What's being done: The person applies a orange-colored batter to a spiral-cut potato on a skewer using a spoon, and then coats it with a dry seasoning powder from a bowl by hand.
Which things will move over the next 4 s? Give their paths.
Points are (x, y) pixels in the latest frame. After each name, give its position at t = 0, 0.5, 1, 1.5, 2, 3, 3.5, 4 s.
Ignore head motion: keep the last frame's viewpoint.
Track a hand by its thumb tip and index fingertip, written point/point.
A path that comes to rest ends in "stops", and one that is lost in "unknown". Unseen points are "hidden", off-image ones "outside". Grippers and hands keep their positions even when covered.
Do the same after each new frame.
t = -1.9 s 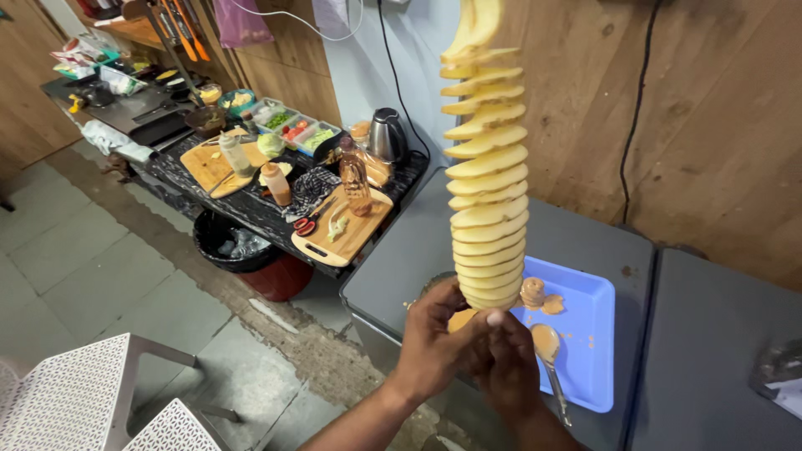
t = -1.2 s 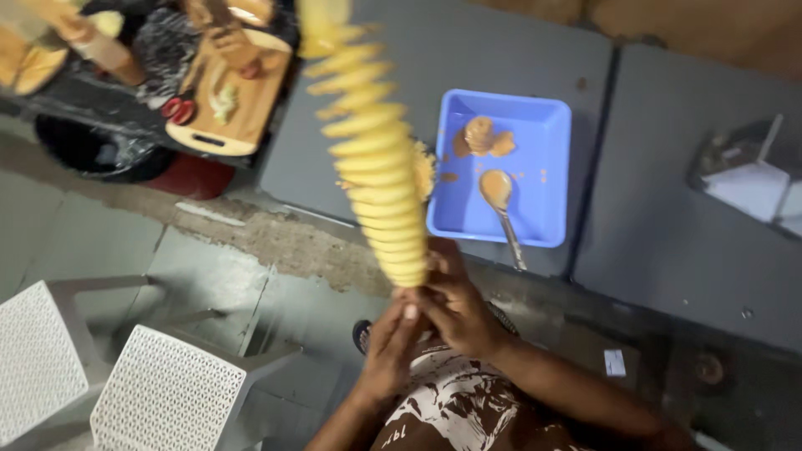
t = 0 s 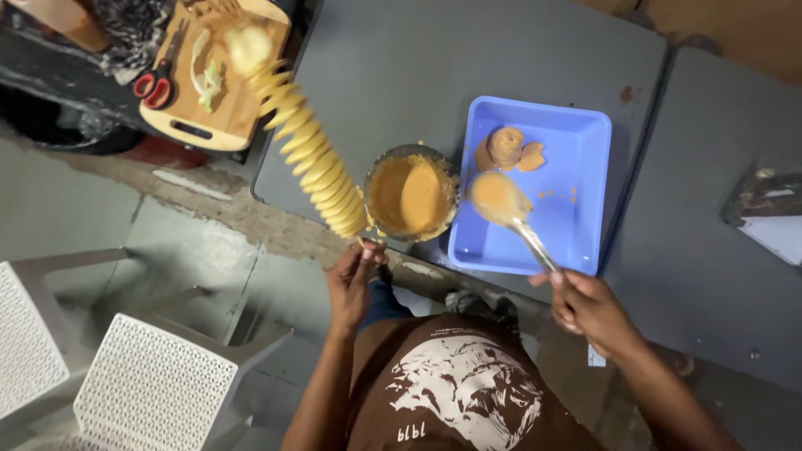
spiral-cut potato on a skewer: (305, 140) (383, 81) (370, 119) (386, 140) (352, 167) (421, 173) (426, 168) (421, 166)
metal spoon: (521, 227) (487, 162) (483, 176) (447, 190) (447, 187) (557, 132) hidden hidden
left hand: (368, 253)/(377, 252) (398, 203)/(405, 203) (386, 236)/(394, 230) (329, 257)/(340, 264) (272, 255)/(277, 261) (374, 174)/(370, 182) (381, 169)/(379, 176) (373, 173)/(372, 179)
right hand: (560, 274)/(540, 288) (515, 218)/(515, 201) (502, 218)/(494, 206) (477, 213)/(472, 220) (487, 212)/(478, 213) (549, 167)/(548, 163) (567, 179)/(566, 167) (560, 198)/(559, 185)

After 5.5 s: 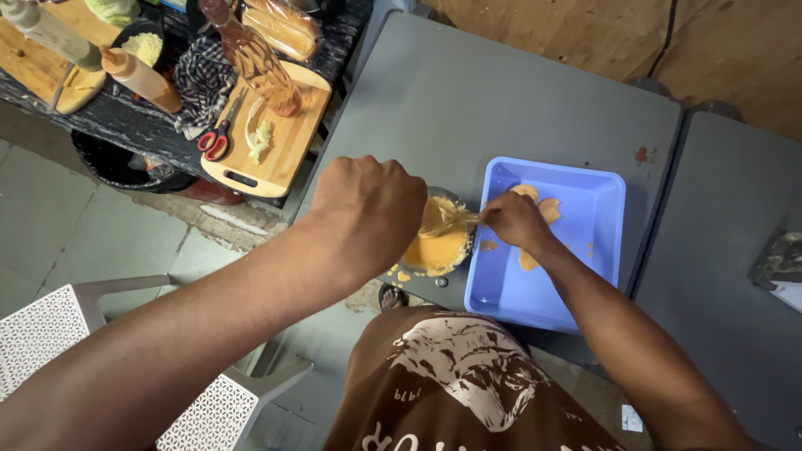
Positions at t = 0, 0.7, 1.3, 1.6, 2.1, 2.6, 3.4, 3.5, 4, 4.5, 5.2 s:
spiral-cut potato on a skewer: (432, 217) (440, 177) (449, 170) (452, 170) (438, 158) (475, 153) (670, 250) (659, 248) (658, 249) (657, 259) (618, 256)
metal spoon: (462, 218) (476, 202) (502, 192) (502, 192) (502, 192) (502, 192) (502, 192) (502, 192) (717, 281) (632, 318) outside
bowl of orange batter: (435, 236) (435, 236) (435, 236) (435, 236) (475, 163) (466, 172) (625, 264) (639, 263) (633, 281) stops
small batter-coated potato piece: (523, 192) (523, 192) (523, 192) (530, 198) hidden hidden hidden (584, 186) stops
left hand: (387, 221)/(387, 223) (401, 175)/(401, 180) (398, 164)/(392, 178) (399, 162)/(392, 178) (394, 153)/(392, 161) (416, 156)/(412, 169) (631, 233)/(627, 238) (619, 233)/(615, 234) (614, 235)/(611, 236) (614, 247)/(612, 250) (591, 231)/(586, 227)
right hand: (488, 218)/(481, 220) (508, 210)/(506, 208) (554, 236)/(569, 228) (543, 223)/(542, 215) (476, 172)/(472, 149) (469, 161)/(473, 163) (612, 279)/(615, 277) (609, 273)/(613, 271) (628, 304)/(618, 302) (574, 319)/(570, 322) (685, 369)/(671, 370)

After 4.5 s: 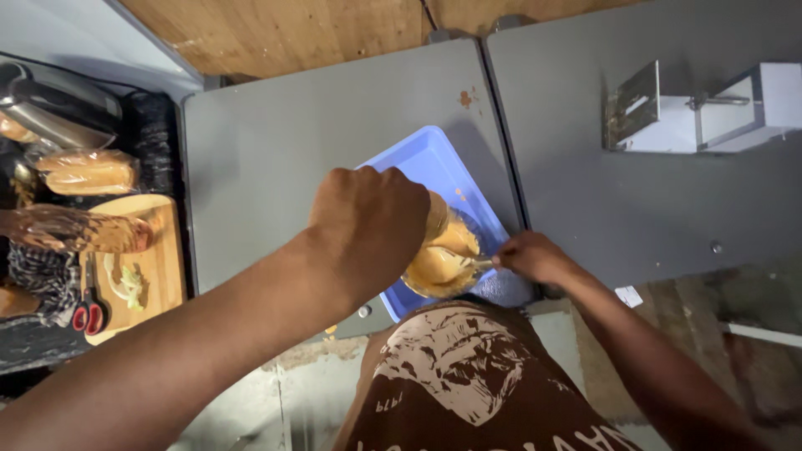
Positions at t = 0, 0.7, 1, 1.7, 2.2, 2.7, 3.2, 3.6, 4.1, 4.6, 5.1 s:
spiral-cut potato on a skewer: (434, 215) (423, 222) (435, 226) (440, 229) (433, 232) (420, 226) (412, 237) (415, 232) (425, 228) stops
metal spoon: (474, 264) (538, 262) (555, 256) (532, 295) (509, 235) (459, 241) (463, 238) (492, 209) (513, 233) (520, 241) (519, 217)
left hand: (390, 231)/(392, 233) (383, 220)/(382, 216) (396, 227)/(394, 223) (398, 231)/(394, 225) (390, 237)/(388, 231) (374, 247)/(377, 246) (354, 262)/(363, 259) (367, 250)/(367, 254) (383, 229)/(384, 232) (380, 229)/(381, 232) (384, 237)/(384, 236)
right hand: (494, 260)/(497, 262) (586, 255)/(581, 260) (597, 233)/(595, 226) (581, 281)/(588, 260) (562, 224)/(555, 215) (501, 240)/(493, 240) (503, 234)/(502, 232) (536, 212)/(536, 214) (561, 247)/(558, 230) (563, 267)/(565, 248) (556, 226)/(551, 219)

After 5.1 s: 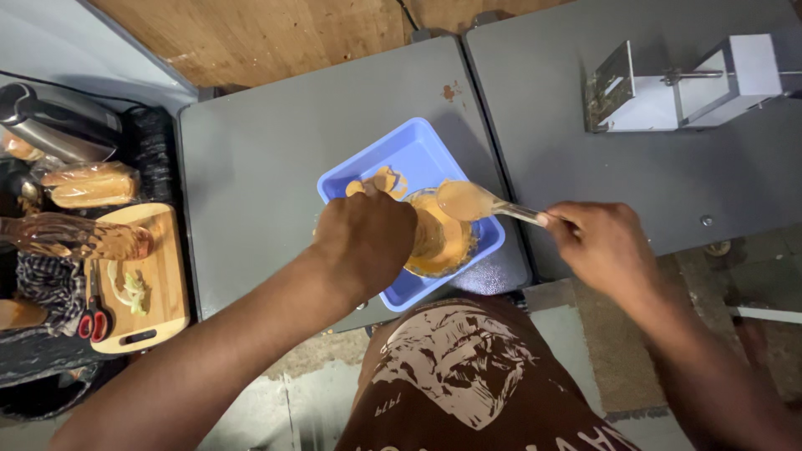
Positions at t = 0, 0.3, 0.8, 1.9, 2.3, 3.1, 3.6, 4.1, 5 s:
spiral-cut potato on a skewer: (425, 233) (418, 234) (418, 225) (406, 224) (401, 227) (401, 221) (399, 224) (394, 223) (381, 221)
metal spoon: (500, 207) (461, 204) (467, 244) (476, 213) (483, 198) (467, 207) (471, 208) (475, 241) (445, 256)
left hand: (382, 241)/(382, 240) (380, 252)/(384, 255) (371, 246)/(374, 255) (349, 235)/(351, 242) (348, 233)/(354, 236) (359, 232)/(358, 239) (358, 238)/(356, 247) (350, 243)/(353, 249) (338, 243)/(342, 245)
right hand: (553, 224)/(549, 218) (502, 208)/(492, 202) (491, 240)/(485, 238) (514, 212)/(514, 218) (520, 203)/(524, 207) (527, 243)/(523, 224) (527, 238)/(525, 224) (537, 252)/(528, 247) (479, 264)/(475, 259)

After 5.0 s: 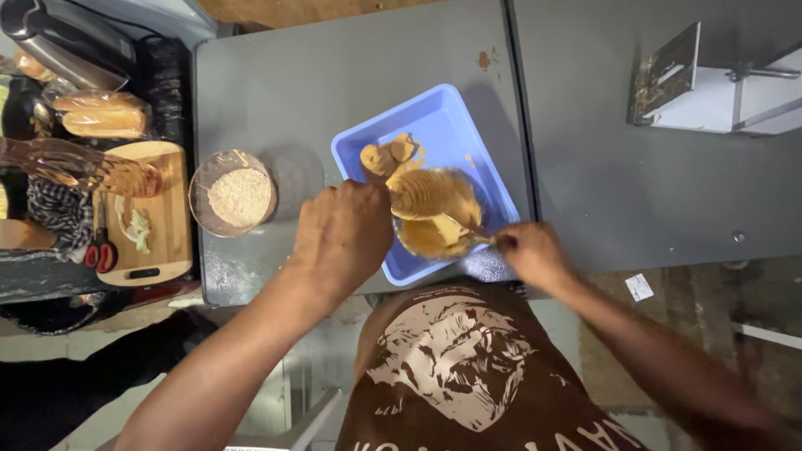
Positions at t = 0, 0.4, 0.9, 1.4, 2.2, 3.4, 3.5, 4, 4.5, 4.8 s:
metal spoon: (469, 233) (477, 236) (526, 204) (513, 202) (510, 214) (509, 214) (507, 205) (496, 205) (505, 221) (468, 225)
left hand: (368, 214)/(372, 216) (368, 215)/(371, 220) (386, 209)/(385, 214) (391, 207)/(387, 214) (387, 216)/(387, 225) (376, 224)/(374, 230) (378, 225)/(375, 232) (377, 221)/(374, 229) (381, 207)/(382, 218) (388, 208)/(389, 213)
right hand: (504, 246)/(500, 240) (519, 238)/(521, 241) (591, 233)/(594, 225) (564, 248)/(570, 234) (550, 226)/(547, 220) (563, 232)/(563, 227) (565, 229)/(567, 220) (553, 249)/(551, 237) (562, 235)/(556, 227) (519, 243)/(498, 226)

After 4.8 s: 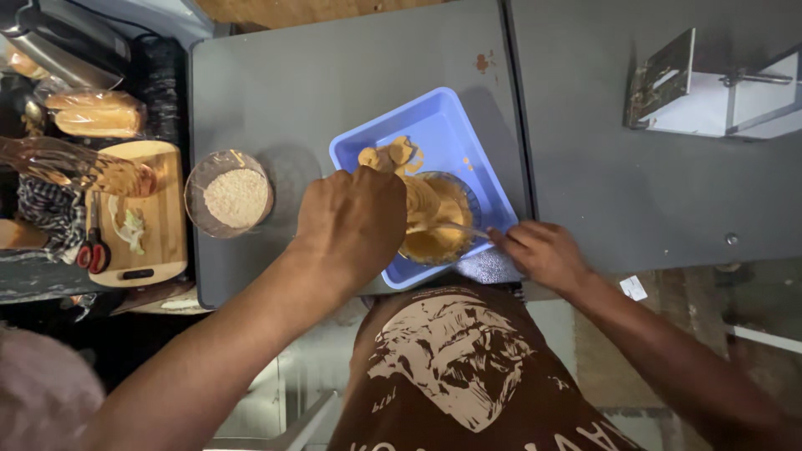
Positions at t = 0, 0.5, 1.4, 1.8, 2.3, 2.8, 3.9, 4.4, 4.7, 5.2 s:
spiral-cut potato on a skewer: (420, 203) (416, 193) (405, 208) (397, 213) (394, 207) (377, 183) (405, 152) (398, 146) (395, 139) (394, 155)
metal spoon: (460, 228) (464, 216) (495, 206) (455, 182) (457, 177) (448, 137) (462, 174) (465, 166) (434, 160) (418, 191)
left hand: (379, 210)/(380, 215) (383, 217)/(381, 228) (367, 243)/(361, 250) (356, 254)/(354, 253) (351, 257)/(352, 252) (343, 245)/(343, 248) (373, 213)/(373, 205) (375, 201)/(373, 189) (369, 192)/(369, 186) (361, 200)/(361, 197)
right hand: (510, 247)/(490, 229) (511, 230)/(497, 217) (551, 218)/(545, 213) (523, 205)/(503, 198) (519, 197)/(507, 190) (505, 159)/(499, 148) (507, 189)/(497, 180) (515, 192)/(504, 178) (475, 185)/(462, 167) (454, 189)/(449, 195)

